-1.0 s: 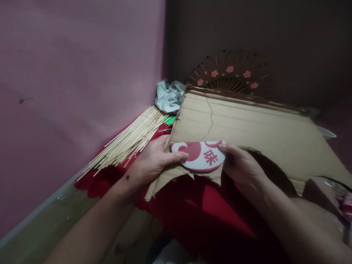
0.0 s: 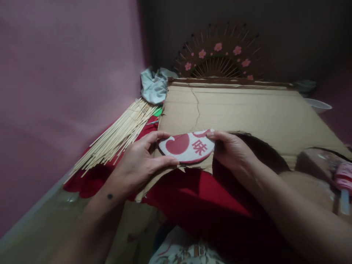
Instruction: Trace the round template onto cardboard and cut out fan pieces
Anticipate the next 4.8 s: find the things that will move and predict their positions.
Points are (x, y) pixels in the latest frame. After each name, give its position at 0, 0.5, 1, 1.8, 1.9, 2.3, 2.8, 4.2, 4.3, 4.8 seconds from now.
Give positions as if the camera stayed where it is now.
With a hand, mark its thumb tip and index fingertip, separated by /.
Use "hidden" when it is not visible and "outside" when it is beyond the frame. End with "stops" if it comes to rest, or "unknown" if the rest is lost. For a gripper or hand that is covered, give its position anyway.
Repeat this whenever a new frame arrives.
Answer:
half-round cardboard template with red and white print: (187, 146) (186, 148) (187, 148) (189, 148) (192, 149) (199, 155) (192, 162) (189, 162) (188, 158) (182, 129)
large brown cardboard sheet: (239, 121) (238, 123) (241, 123) (236, 119) (236, 114) (223, 112) (228, 108) (231, 107) (236, 112) (245, 116)
left hand: (181, 159)/(173, 138) (180, 159)/(172, 139) (178, 150)/(173, 140) (162, 138)/(156, 122) (157, 138)/(154, 122) (150, 149)/(162, 137) (162, 169)/(161, 154) (168, 170)/(157, 141) (178, 178)/(166, 140) (177, 149)/(171, 148)
right hand: (207, 136)/(209, 133) (206, 137)/(207, 133) (206, 137)/(208, 134) (209, 136)/(208, 133) (211, 136)/(210, 132) (215, 139)/(211, 135) (215, 142)/(209, 142) (212, 142)/(207, 142) (210, 140)/(207, 139) (215, 129)/(219, 131)

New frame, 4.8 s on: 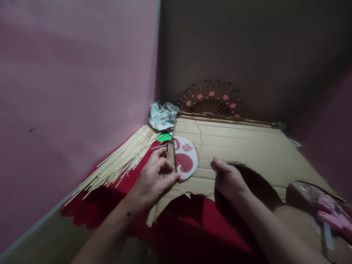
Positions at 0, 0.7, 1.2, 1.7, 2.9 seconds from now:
half-round cardboard template with red and white print: (185, 157) (196, 147) (196, 152) (205, 155) (216, 170)
large brown cardboard sheet: (234, 150) (255, 152) (244, 156) (249, 158) (249, 158)
left hand: (180, 175)/(174, 173) (188, 163)/(191, 159) (177, 158)/(183, 150) (177, 167)/(189, 157) (200, 179)/(208, 177)
right hand: (212, 159)/(215, 161) (213, 158)/(215, 161) (210, 158)/(206, 175) (218, 170)/(213, 150) (223, 176)/(224, 170)

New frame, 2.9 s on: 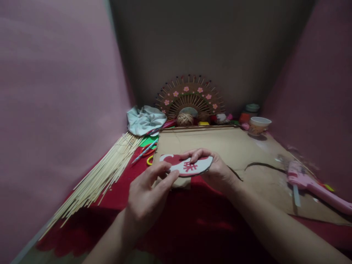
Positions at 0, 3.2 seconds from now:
half-round cardboard template with red and white print: (187, 165) (202, 160)
scissors with yellow and red handles: (150, 155) (156, 163)
left hand: (173, 177)/(180, 174) (156, 178)/(152, 181)
right hand: (193, 169)/(195, 163) (206, 152)/(205, 148)

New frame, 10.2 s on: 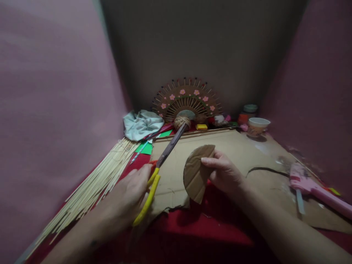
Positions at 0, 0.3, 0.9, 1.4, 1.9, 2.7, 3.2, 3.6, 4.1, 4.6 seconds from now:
half-round cardboard template with red and white print: (197, 172) (196, 165) (197, 159) (195, 157) (197, 149) (130, 162) (140, 168) (135, 164) (145, 155) (154, 148)
large brown cardboard sheet: (220, 147) (220, 147) (220, 147) (220, 147) (220, 147) (220, 147) (206, 160) (211, 147) (227, 112) (224, 119)
scissors with yellow and red handles: (157, 169) (158, 167) (145, 160) (145, 158) (139, 160) (143, 168) (125, 168) (120, 171) (124, 168) (127, 165)
left hand: (152, 188)/(155, 186) (158, 187)/(156, 186) (138, 174)/(134, 174) (141, 174)/(138, 172) (145, 160)/(141, 157) (133, 171)/(135, 171) (140, 175)/(139, 179) (136, 171)/(137, 173) (148, 163)/(147, 163) (149, 146)/(147, 143)
right hand: (203, 160)/(198, 154) (204, 155)/(200, 149) (205, 151)/(202, 148) (204, 152)/(204, 149) (204, 154)/(208, 151) (207, 179)/(203, 181) (190, 173)/(195, 177) (182, 167)/(189, 174) (208, 136)/(220, 144) (203, 152)/(216, 157)

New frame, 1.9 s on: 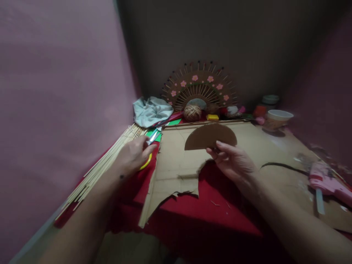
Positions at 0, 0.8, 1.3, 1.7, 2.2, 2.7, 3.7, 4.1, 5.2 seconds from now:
half-round cardboard template with red and white print: (210, 137) (144, 145) (154, 150) (150, 146) (159, 139) (166, 134) (163, 138) stops
large brown cardboard sheet: (231, 146) (231, 146) (221, 148) (228, 135) (251, 96) (246, 105) (263, 64) (258, 86) (273, 117)
scissors with yellow and red handles: (149, 145) (153, 153) (136, 151) (131, 153) (134, 151) (137, 149) (109, 159) (131, 162) (171, 169)
left hand: (155, 145)/(151, 143) (144, 155)/(145, 155) (150, 158)/(149, 163) (147, 154)/(147, 157) (158, 148)/(156, 149) (158, 132)/(156, 129) (132, 166)/(133, 167) unknown
right hand: (216, 144)/(220, 140) (217, 169)/(213, 170) (200, 161)/(204, 165) (193, 154)/(200, 162) (226, 123)/(239, 132) (217, 141)/(231, 147) (223, 137)/(228, 133) (226, 132)/(228, 130) (212, 129)/(219, 125)

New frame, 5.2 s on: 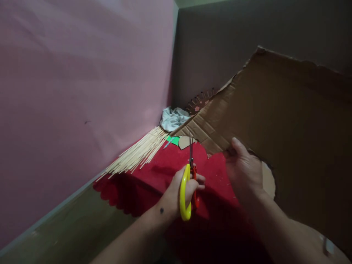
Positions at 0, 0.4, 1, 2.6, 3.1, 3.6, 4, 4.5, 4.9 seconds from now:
large brown cardboard sheet: (286, 139) (287, 141) (289, 143) (274, 138) (249, 140) (228, 141) (217, 124) (229, 123) (230, 120)
scissors with yellow and red handles: (191, 166) (192, 156) (191, 150) (177, 172) (149, 193) (161, 157) (170, 153) (179, 180) (179, 203)
left hand: (200, 184)/(201, 176) (200, 171)/(197, 167) (200, 160)/(198, 162) (187, 176)/(187, 197) (162, 192)/(162, 186) (183, 165)/(174, 156) (187, 154)/(179, 152) (191, 181)/(186, 175) (180, 206)/(184, 198)
right hand: (233, 139)/(238, 138) (229, 142)/(234, 148) (230, 143)/(237, 149) (228, 156)/(238, 159) unknown

